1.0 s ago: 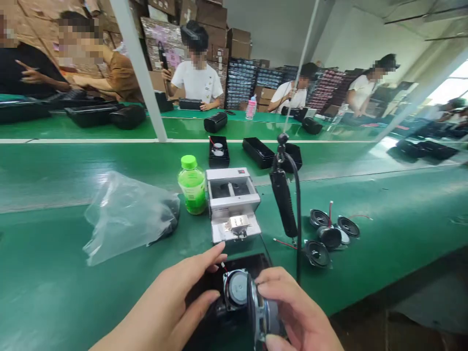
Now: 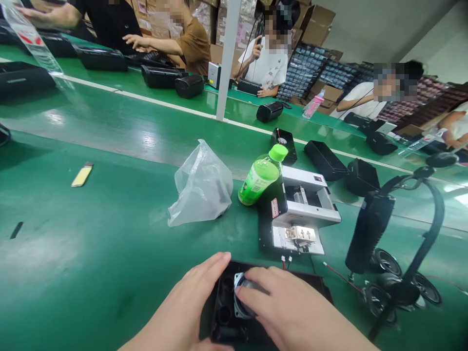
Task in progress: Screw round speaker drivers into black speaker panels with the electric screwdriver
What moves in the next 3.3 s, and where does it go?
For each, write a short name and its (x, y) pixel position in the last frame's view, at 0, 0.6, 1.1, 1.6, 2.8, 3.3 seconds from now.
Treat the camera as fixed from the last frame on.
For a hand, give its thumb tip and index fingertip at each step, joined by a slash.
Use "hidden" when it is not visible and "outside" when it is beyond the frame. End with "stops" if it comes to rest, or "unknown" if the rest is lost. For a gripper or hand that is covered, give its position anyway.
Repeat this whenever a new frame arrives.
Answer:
round speaker driver: (247, 295) (246, 295) (266, 284) stops
black speaker panel: (263, 307) (266, 308) hidden hidden (273, 295) (275, 299)
black electric screwdriver: (369, 230) (369, 230) (369, 230) outside outside (452, 186)

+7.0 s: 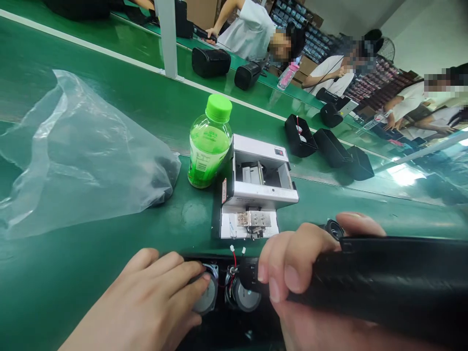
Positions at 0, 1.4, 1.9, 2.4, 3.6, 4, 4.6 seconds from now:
black speaker panel: (219, 304) (219, 299) (218, 299) (218, 295) (220, 320) (222, 313) (222, 304)
black electric screwdriver: (373, 281) hidden hidden hidden hidden outside hidden
left hand: (202, 292)/(211, 285) (192, 303)/(204, 293) (193, 305)/(202, 298) (189, 304)/(209, 285) outside/(234, 321) (224, 333)/outside (189, 311)/(207, 289)

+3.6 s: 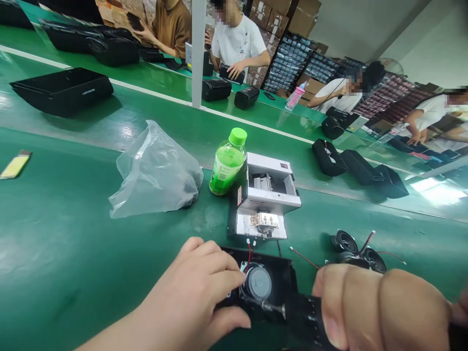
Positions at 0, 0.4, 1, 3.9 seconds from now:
left hand: (254, 314)/(249, 291) (241, 299)/(238, 314) (211, 290)/(226, 273) (214, 284)/(227, 274)

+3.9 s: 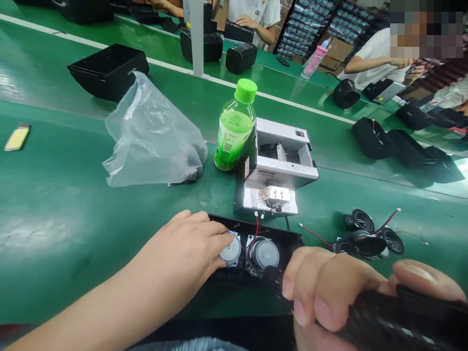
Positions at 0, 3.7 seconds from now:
left hand: (219, 254)/(232, 246) (193, 278)/(177, 210)

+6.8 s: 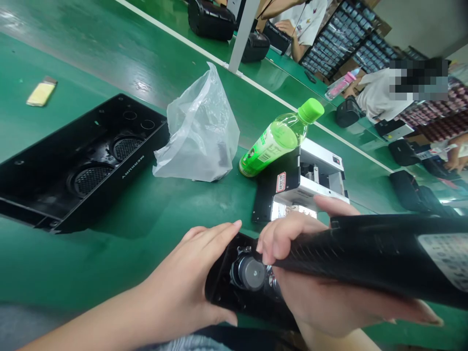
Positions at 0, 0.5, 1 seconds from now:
black speaker panel: (256, 285) (258, 284) (265, 280)
black electric screwdriver: (373, 255) (395, 269) hidden
left hand: (237, 328)/(241, 224) (237, 323)/(242, 224) (224, 301)/(234, 224)

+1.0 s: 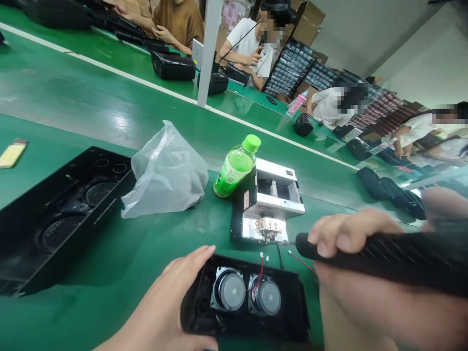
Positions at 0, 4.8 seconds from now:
black electric screwdriver: (395, 257) outside
left hand: (211, 336)/(209, 251) (210, 346)/(222, 246)

